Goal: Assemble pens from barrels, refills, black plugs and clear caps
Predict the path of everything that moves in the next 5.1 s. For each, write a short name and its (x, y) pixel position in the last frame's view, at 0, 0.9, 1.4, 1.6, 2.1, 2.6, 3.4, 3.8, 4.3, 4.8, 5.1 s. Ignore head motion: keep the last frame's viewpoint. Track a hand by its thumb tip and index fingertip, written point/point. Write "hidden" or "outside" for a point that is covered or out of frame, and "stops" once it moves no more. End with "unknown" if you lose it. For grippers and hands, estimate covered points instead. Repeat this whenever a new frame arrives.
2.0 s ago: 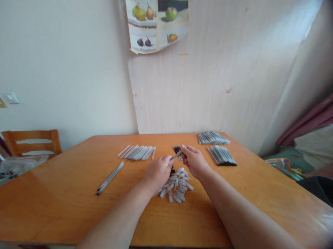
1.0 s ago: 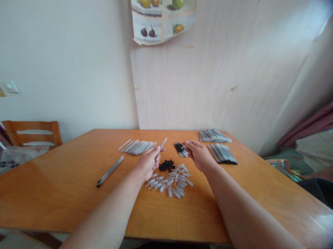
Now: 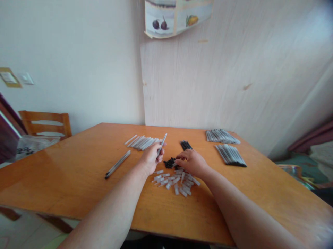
small black pen plug: hidden (172, 155) (175, 154) (175, 153) (175, 153) (176, 153) (175, 153) (176, 156) (172, 162) hidden hidden
left hand: (163, 147)/(166, 145) (169, 146)/(167, 145) (169, 146)/(167, 145) (169, 146)/(167, 145) (169, 145)/(167, 145) (169, 146)/(167, 146) (169, 145)/(166, 147) (166, 145)/(164, 145) stops

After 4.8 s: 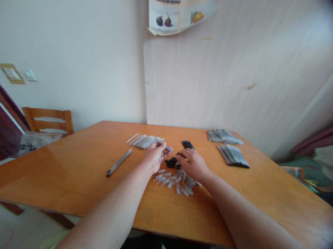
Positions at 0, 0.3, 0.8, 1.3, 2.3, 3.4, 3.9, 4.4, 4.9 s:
clear pen barrel: (162, 145) (162, 143) (149, 141) (151, 143) (155, 141) (139, 136) (134, 137) (134, 138) hidden
black ink refill: hidden (176, 152) (185, 142) (193, 146) (193, 148) hidden hidden hidden hidden
left hand: (167, 143)/(165, 145) (166, 142)/(164, 144) (151, 138)/(150, 139) (156, 139)/(155, 142) (160, 146)/(158, 146) (139, 142)/(138, 143) (138, 145)/(139, 144) (138, 145)/(139, 145) (128, 147)/(128, 148)
right hand: (178, 156)/(177, 160) (180, 156)/(179, 159) (194, 147)/(193, 150) (199, 150)/(200, 153) (201, 145)/(201, 151) stops

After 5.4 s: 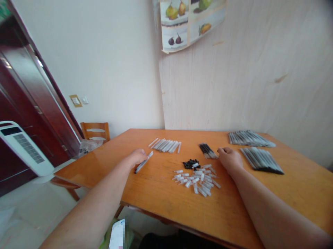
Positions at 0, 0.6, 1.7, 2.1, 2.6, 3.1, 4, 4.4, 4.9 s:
clear pen barrel: (144, 162) hidden (195, 149) (196, 152) (187, 153) (180, 151) (181, 150) (184, 147) (183, 145)
clear pen cap: hidden hidden (204, 145) (204, 149) (220, 140) (208, 157) (203, 161) hidden hidden
small black pen plug: hidden hidden hidden hidden hidden hidden (184, 163) (191, 159) (193, 155)
right hand: (219, 149)/(219, 154) (219, 149)/(219, 155) (208, 141)/(205, 150) (203, 145)/(205, 150) (215, 139)/(218, 144) (210, 162)/(209, 162) (204, 162)/(203, 164) (192, 161)/(196, 169) (194, 157)/(197, 163)

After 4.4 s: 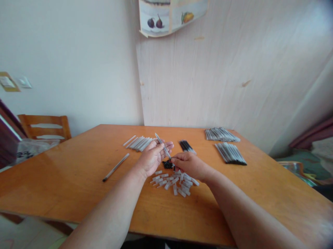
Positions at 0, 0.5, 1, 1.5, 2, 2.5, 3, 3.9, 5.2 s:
clear pen barrel: (163, 147) (163, 145) (161, 144) (161, 144) (161, 144) (161, 145) (161, 145) (160, 145) (155, 144)
small black pen plug: (171, 159) (173, 155) (173, 154) (173, 153) (175, 152) (174, 153) (174, 152) (173, 152) (174, 156)
left hand: (165, 145)/(164, 143) (167, 146)/(166, 144) (167, 145)/(165, 145) (167, 144)/(164, 146) (167, 145)/(167, 146) (167, 144)/(165, 147) (167, 144)/(165, 147) (166, 144)/(165, 147) (159, 142)/(160, 144)
right hand: (172, 161)/(176, 169) (174, 156)/(176, 163) (174, 157)/(175, 159) (175, 156)/(175, 161) (175, 155)/(176, 155) (174, 155)/(175, 156) (174, 154)/(175, 156) (175, 154)/(175, 158) (176, 158)/(175, 158)

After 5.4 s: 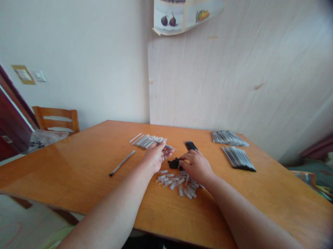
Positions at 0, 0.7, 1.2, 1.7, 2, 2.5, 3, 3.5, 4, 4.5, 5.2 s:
clear pen barrel: (162, 143) (164, 145) (151, 140) (150, 141) (150, 141) (150, 138) (148, 131) (140, 136) (136, 138) hidden hidden
black ink refill: hidden (177, 152) (176, 147) (198, 143) (198, 149) (197, 149) hidden hidden hidden hidden hidden
left hand: (166, 140)/(167, 143) (170, 142)/(170, 145) (157, 136)/(157, 140) (155, 137)/(154, 140) (158, 140)/(155, 142) (160, 143)/(156, 144) (151, 139)/(150, 137) (138, 140)/(138, 141) (140, 143)/(140, 145) unknown
right hand: (182, 161)/(180, 161) (181, 154)/(180, 156) (188, 153)/(187, 155) (205, 149)/(205, 153) (205, 152)/(205, 155) (203, 153)/(204, 156) (207, 148)/(206, 152) stops

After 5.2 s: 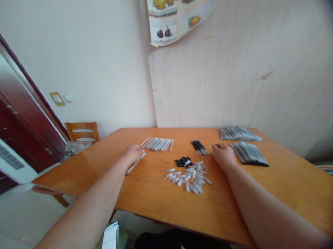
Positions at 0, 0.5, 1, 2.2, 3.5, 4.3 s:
clear pen with black tip: (136, 164) (137, 162) (154, 151) (171, 143) (164, 145) (161, 148)
clear pen cap: hidden hidden hidden (202, 143) (189, 161) (185, 169)
left hand: (144, 152)/(141, 155) (144, 159)/(140, 160) (161, 149)/(159, 149) (178, 143)/(179, 145) (172, 141)/(172, 144) (169, 143)/(171, 142)
right hand: (214, 146)/(213, 150) (211, 145)/(210, 149) (199, 145)/(198, 149) (203, 138)/(204, 144) (192, 163)/(190, 162) (187, 171)/(186, 170)

